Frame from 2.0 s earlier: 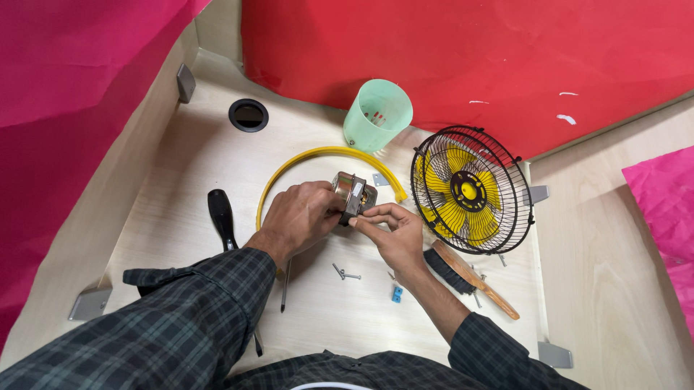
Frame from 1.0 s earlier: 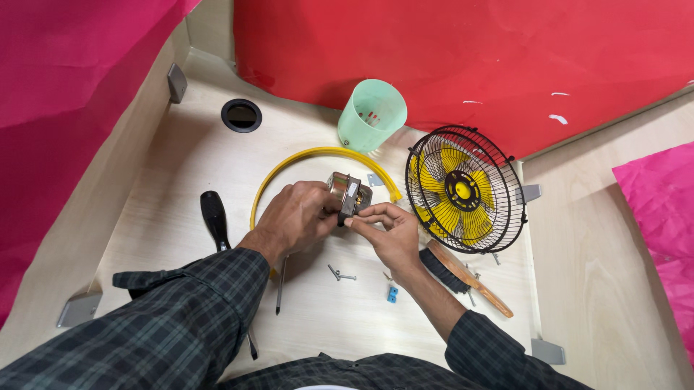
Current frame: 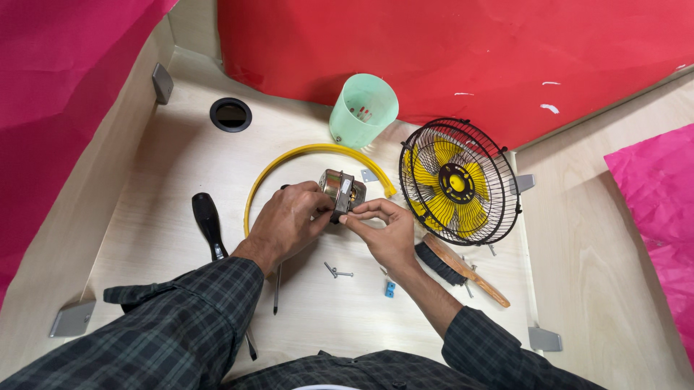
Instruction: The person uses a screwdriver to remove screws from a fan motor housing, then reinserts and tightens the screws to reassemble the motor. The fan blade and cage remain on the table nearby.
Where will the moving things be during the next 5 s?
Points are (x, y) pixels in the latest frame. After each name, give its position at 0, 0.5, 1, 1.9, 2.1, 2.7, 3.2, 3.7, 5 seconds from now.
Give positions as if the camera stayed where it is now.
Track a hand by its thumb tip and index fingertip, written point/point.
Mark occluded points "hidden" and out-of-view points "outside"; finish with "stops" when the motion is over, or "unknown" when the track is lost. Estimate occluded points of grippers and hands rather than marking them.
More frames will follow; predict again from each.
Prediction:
shorter black-handled Phillips screwdriver: (279, 271) (279, 271) (279, 271) (277, 216) (299, 191) (373, 220) (377, 234) (355, 261) (406, 220)
left hand: (327, 217)/(329, 210) (328, 214)/(330, 209) (330, 219)/(327, 211) (300, 203)/(277, 180) (322, 183)/(305, 150) (345, 211)/(340, 190) (332, 214)/(329, 207) (330, 220)/(329, 212) (346, 228)/(359, 185)
right hand: (344, 221)/(352, 212) (344, 221)/(352, 212) (346, 220)/(351, 212) (371, 219)/(368, 220) (370, 214)/(365, 207) (424, 196)/(410, 208) (429, 207)/(419, 213) (357, 218)/(376, 214) (454, 213)/(457, 223)

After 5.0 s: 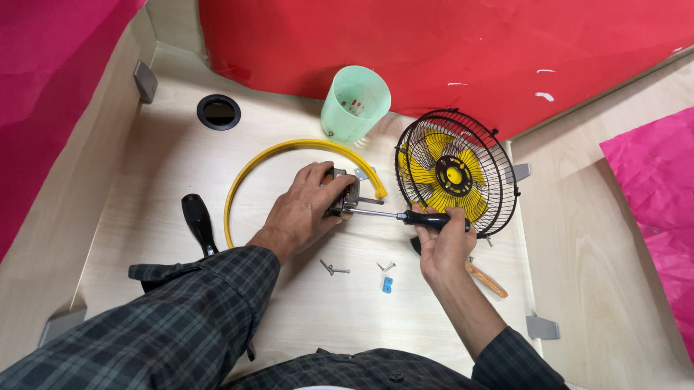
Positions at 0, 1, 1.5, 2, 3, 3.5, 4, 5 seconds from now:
metal fan motor: (337, 193) (329, 198) (329, 199) (328, 199) (312, 199) stops
shorter black-handled Phillips screwdriver: (401, 217) (395, 217) (394, 215) (392, 217) (380, 217) (379, 220) (379, 213) (382, 213)
left hand: (342, 226)/(354, 183) (333, 232)/(343, 185) (333, 233)/(341, 187) (331, 233)/(341, 186) (319, 232)/(323, 185) stops
right hand: (450, 207)/(453, 217) (440, 203)/(448, 208) (440, 205)/(452, 197) (438, 207)/(444, 204) (438, 212)/(439, 211) (435, 227)/(433, 220) (424, 207)/(433, 205) (428, 208)/(436, 194)

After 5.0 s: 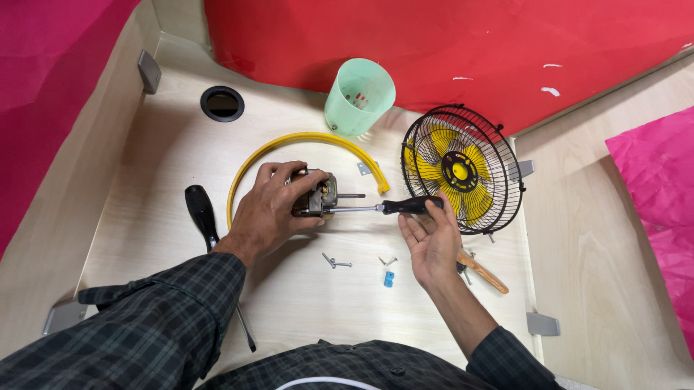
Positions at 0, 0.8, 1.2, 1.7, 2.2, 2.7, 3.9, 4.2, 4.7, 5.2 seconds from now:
shorter black-handled Phillips screwdriver: (383, 208) (378, 212) (383, 211) (383, 210) (388, 216) (390, 238) (369, 244) stops
left hand: (320, 229)/(326, 180) (317, 225)/(310, 178) (301, 220)/(300, 212) (300, 219)/(301, 209) (301, 218)/(301, 207) (304, 220)/(302, 209) (308, 224)/(308, 204) stops
right hand: (430, 204)/(438, 190) (425, 205)/(430, 197) (425, 201)/(432, 200) (424, 201)/(437, 203) (435, 208)/(441, 194) (347, 200)/(365, 196) (323, 210)/(344, 208) (323, 210)/(343, 207) (324, 209)/(342, 205) (328, 202)/(343, 202)

